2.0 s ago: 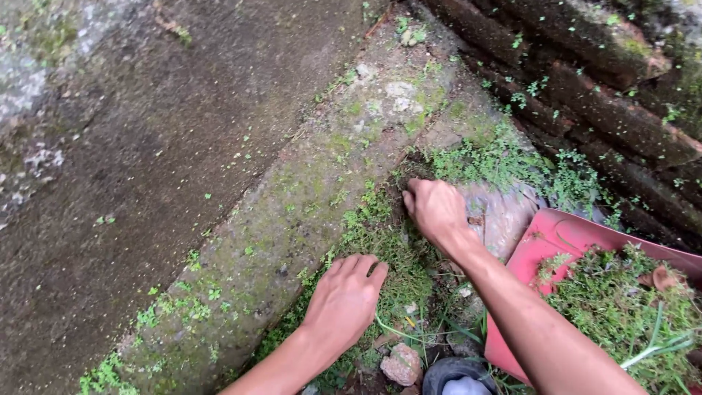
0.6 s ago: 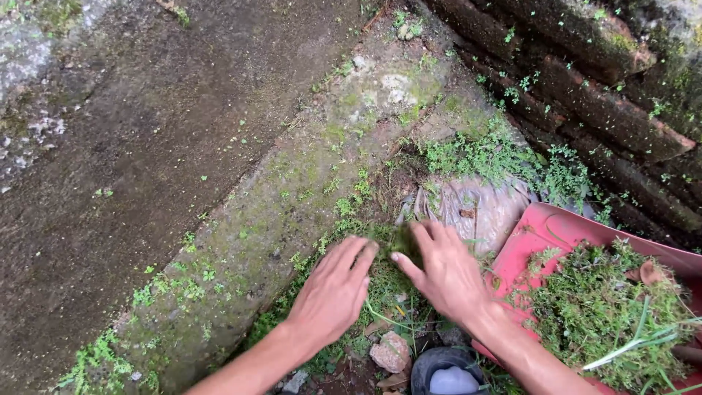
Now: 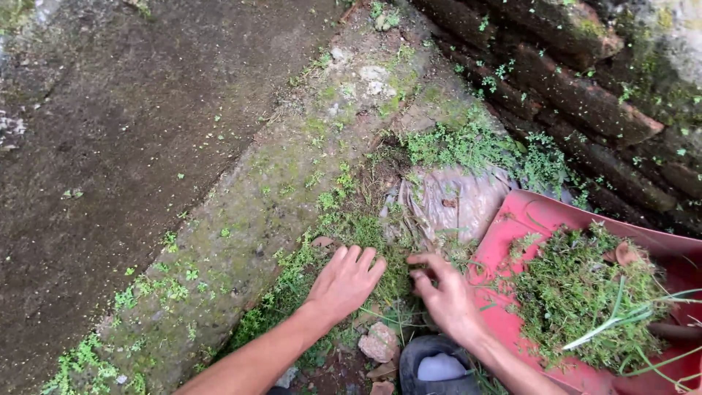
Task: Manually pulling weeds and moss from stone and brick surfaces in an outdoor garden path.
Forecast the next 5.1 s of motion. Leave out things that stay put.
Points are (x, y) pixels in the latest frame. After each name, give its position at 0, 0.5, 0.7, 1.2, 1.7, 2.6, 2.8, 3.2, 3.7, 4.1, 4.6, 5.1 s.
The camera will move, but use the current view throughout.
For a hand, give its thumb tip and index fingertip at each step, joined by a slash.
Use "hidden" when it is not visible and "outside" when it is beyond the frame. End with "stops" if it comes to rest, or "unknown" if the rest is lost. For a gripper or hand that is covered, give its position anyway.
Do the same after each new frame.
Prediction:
clump of weeds with grass blades: (393, 281) (395, 280) (480, 244) (606, 315) hidden hidden hidden hidden hidden hidden hidden hidden
small tuft of weeds and moss: hidden hidden hidden hidden hidden (362, 241) (362, 241) (368, 247) (400, 280) (596, 303) hidden hidden
left hand: (365, 279)/(376, 261) (369, 284)/(380, 263) (454, 251)/(467, 223) (616, 318)/(627, 287) (483, 240)/(497, 233) (355, 291)/(370, 252) (352, 297)/(360, 273) (333, 274)/(343, 260) (358, 271)/(366, 247) (402, 252)/(413, 239) (405, 192)/(413, 183) (408, 224)/(427, 211)
right hand: (416, 274)/(410, 257) (400, 294)/(400, 264) (486, 259)/(491, 232) (610, 346)/(624, 298) (607, 317)/(626, 279) (392, 247)/(381, 210) (366, 257)/(358, 213) (389, 236)/(373, 226) (413, 293)/(419, 290) (588, 303)/(591, 287) (499, 257)/(511, 238) (488, 187)/(498, 157)

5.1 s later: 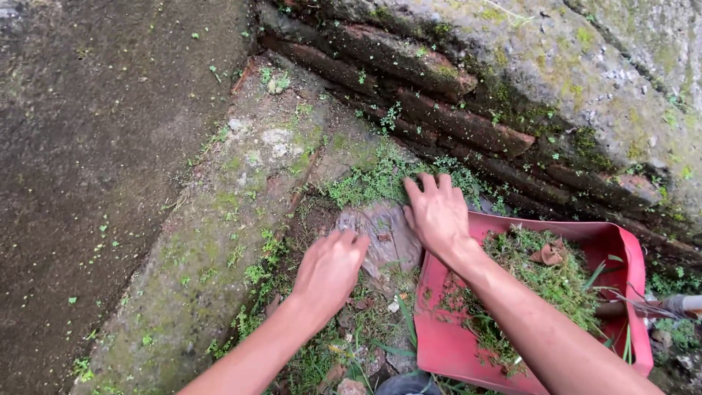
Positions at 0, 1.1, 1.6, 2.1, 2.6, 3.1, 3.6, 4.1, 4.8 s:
left hand: (340, 267)/(354, 250) (347, 248)/(355, 242) (385, 217)/(410, 192) (378, 225)/(386, 222) (326, 248)/(327, 245) (354, 199)/(355, 195) (375, 172)/(371, 154) (396, 142)/(388, 137) (371, 69)/(361, 78)
right hand: (408, 209)/(410, 179) (401, 189)/(401, 185) (383, 279)/(377, 263) (424, 245)/(417, 227) (378, 183)/(392, 177) (386, 164)/(403, 147) (373, 229)/(378, 226) (422, 224)/(420, 210) (405, 239)/(408, 225)

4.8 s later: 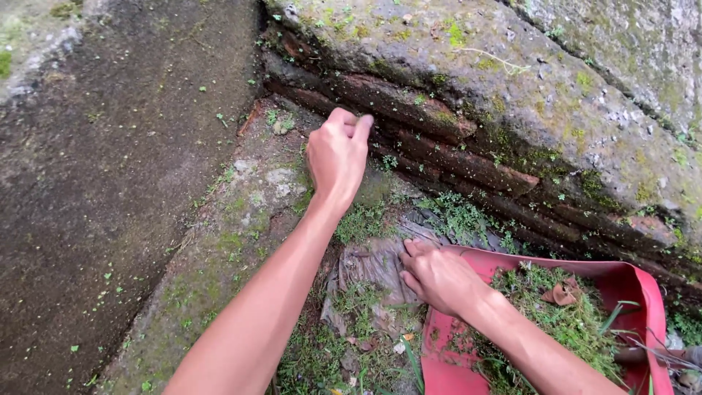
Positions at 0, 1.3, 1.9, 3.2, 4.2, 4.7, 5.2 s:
bunch of small leafy weeds: (362, 222) (385, 220) (353, 226) (348, 227) (337, 233) (342, 260) (339, 276)
left hand: (366, 116)/(357, 123) (366, 245)/(374, 234) (348, 263)/(356, 247) (353, 246)/(357, 235) (309, 296)/(315, 285) (347, 216)/(353, 221) (349, 258)/(360, 265)
right hand: (406, 276)/(409, 260) (405, 256)/(406, 256) (371, 296)/(360, 274) (372, 263)/(380, 258) (364, 203)/(364, 215) (373, 239)/(369, 246) (346, 210)/(351, 219)

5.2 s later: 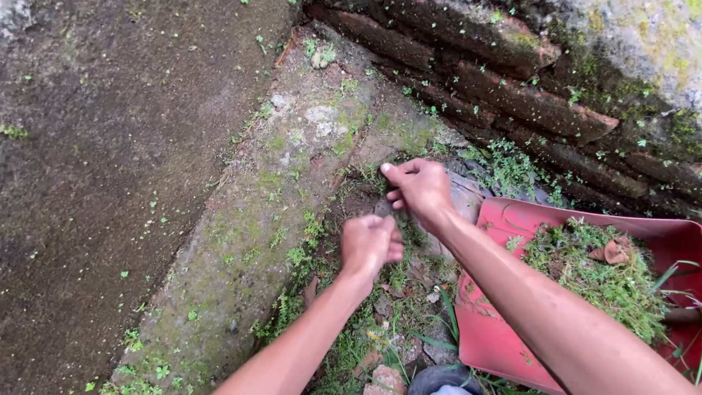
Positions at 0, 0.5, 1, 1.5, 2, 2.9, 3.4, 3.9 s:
bunch of small leafy weeds: (406, 230) (389, 268) stops
left hand: (386, 219)/(396, 227) (385, 189)/(386, 209) (399, 223)/(406, 231) (384, 224)/(391, 227) (366, 182)/(385, 193) (369, 291)/(361, 285) (298, 306)/(304, 299) (290, 266)/(290, 260)
right hand: (384, 167)/(388, 178) (409, 212)/(414, 213) (394, 195)/(398, 167) (397, 182)/(400, 174) (413, 206)/(411, 193) (343, 235)/(338, 202) (342, 208)/(358, 190) (350, 223)/(351, 215)

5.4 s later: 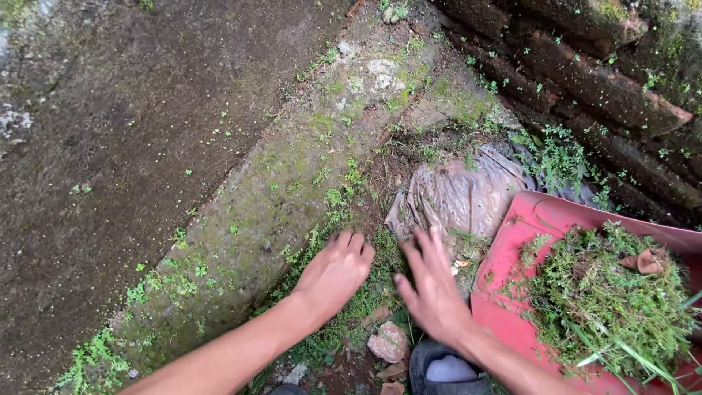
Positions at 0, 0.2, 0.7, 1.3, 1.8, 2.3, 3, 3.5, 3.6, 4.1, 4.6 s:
bunch of small leafy weeds: (381, 274) (377, 278) (382, 275) (382, 275) (403, 274) (406, 283) hidden hidden hidden hidden hidden
left hand: (347, 264)/(358, 241) (371, 226)/(375, 216) (380, 195)/(381, 196) (341, 300)/(332, 290) (384, 287)/(390, 253) (391, 276)/(397, 249) (435, 144)/(410, 55) outside outside outside outside
right hand: (404, 274)/(409, 239) (384, 308)/(380, 276) (425, 281)/(413, 258) (380, 167)/(390, 167) (400, 292)/(407, 251) (426, 284)/(407, 279) (467, 149)/(474, 95) outside (543, 30)/outside outside (621, 1)/outside

